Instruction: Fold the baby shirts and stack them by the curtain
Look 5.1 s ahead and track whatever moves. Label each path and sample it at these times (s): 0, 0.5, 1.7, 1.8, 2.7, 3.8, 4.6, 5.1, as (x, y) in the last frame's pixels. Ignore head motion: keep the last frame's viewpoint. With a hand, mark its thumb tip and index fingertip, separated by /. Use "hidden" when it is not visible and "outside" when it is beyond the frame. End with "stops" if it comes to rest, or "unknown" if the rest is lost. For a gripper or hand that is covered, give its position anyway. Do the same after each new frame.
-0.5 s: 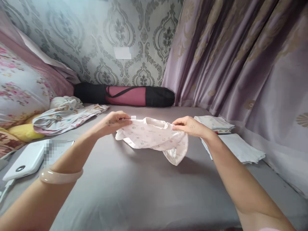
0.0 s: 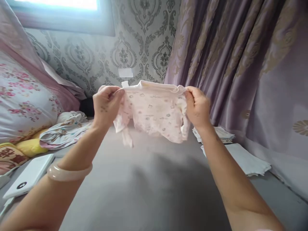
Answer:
pale pink printed long-sleeve baby shirt: (153, 112) (153, 116) (144, 152) (141, 175) (146, 159) (146, 157) stops
left hand: (131, 96)/(131, 101) (138, 102)/(137, 103) (104, 103)/(108, 96) (117, 112)/(118, 111) (135, 132)/(135, 135) (143, 130)/(144, 130) (144, 130)/(143, 130) (151, 139)/(152, 134)
right hand: (178, 96)/(174, 98) (174, 101)/(171, 103) (194, 107)/(188, 104) (178, 116)/(175, 116) (160, 133)/(161, 135) (156, 130)/(155, 130) (156, 129)/(157, 129) (163, 133)/(161, 130)

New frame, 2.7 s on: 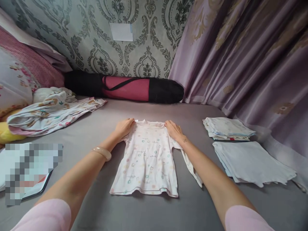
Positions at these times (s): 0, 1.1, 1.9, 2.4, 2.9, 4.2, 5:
pale pink printed long-sleeve baby shirt: (147, 154) (147, 151) (149, 150) (148, 151) (153, 147) (148, 145) (148, 145)
left hand: (135, 122)/(134, 124) (144, 119)/(146, 119) (145, 119)/(144, 119) (153, 131)/(155, 125) (164, 128)/(169, 127) (177, 135)/(173, 126) (177, 134)/(173, 126)
right hand: (165, 124)/(165, 126) (161, 120)/(158, 120) (161, 119)/(161, 118) (169, 126)/(167, 122) (191, 161)/(196, 164) (184, 137)/(182, 130) (196, 151)/(201, 144)

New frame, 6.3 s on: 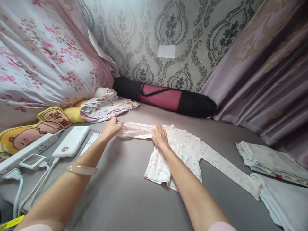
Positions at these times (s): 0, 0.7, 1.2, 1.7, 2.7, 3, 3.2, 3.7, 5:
pale pink printed long-sleeve baby shirt: (175, 154) (177, 153) (176, 155) (176, 155) (176, 155) (176, 155) (177, 158) (179, 158) (175, 155)
right hand: (155, 129)/(156, 126) (152, 130)/(157, 125) (152, 130)/(157, 125) (153, 134)/(156, 125) (172, 132)/(171, 127) (208, 179)/(207, 187) (202, 193)/(210, 207) (206, 196)/(210, 200) (206, 160)/(199, 160)

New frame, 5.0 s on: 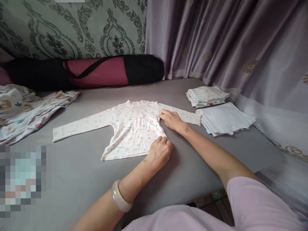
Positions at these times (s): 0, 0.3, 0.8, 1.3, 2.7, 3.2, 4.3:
left hand: (171, 146)/(168, 148) (169, 142)/(168, 146) (166, 140)/(166, 144) (138, 129)/(134, 122) (113, 127)/(114, 129) (107, 126)/(107, 128) (128, 127)/(129, 122)
right hand: (164, 117)/(160, 119) (165, 114)/(162, 116) (162, 114)/(158, 115) (140, 124)/(142, 115) (115, 155)/(112, 155) (120, 127)/(117, 126) (134, 120)/(131, 114)

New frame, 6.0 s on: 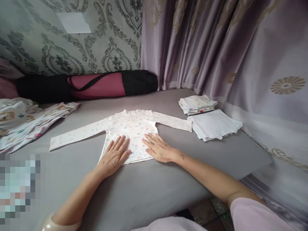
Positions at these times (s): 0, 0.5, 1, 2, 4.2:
right hand: (146, 151)/(142, 141) (179, 169)/(173, 157) (179, 167)/(173, 157) (187, 121)/(184, 122) (141, 105)/(138, 108)

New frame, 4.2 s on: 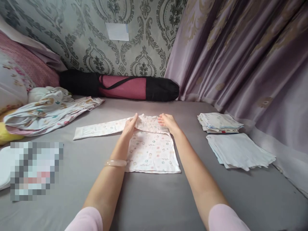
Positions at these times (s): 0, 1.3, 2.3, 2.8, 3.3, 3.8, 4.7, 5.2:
right hand: (161, 114)/(157, 116) (155, 128)/(161, 122) (153, 126)/(159, 120) (158, 124)/(164, 119) (158, 124)/(164, 119) (157, 123)/(163, 119) (128, 124)/(131, 118) (123, 126)/(130, 118)

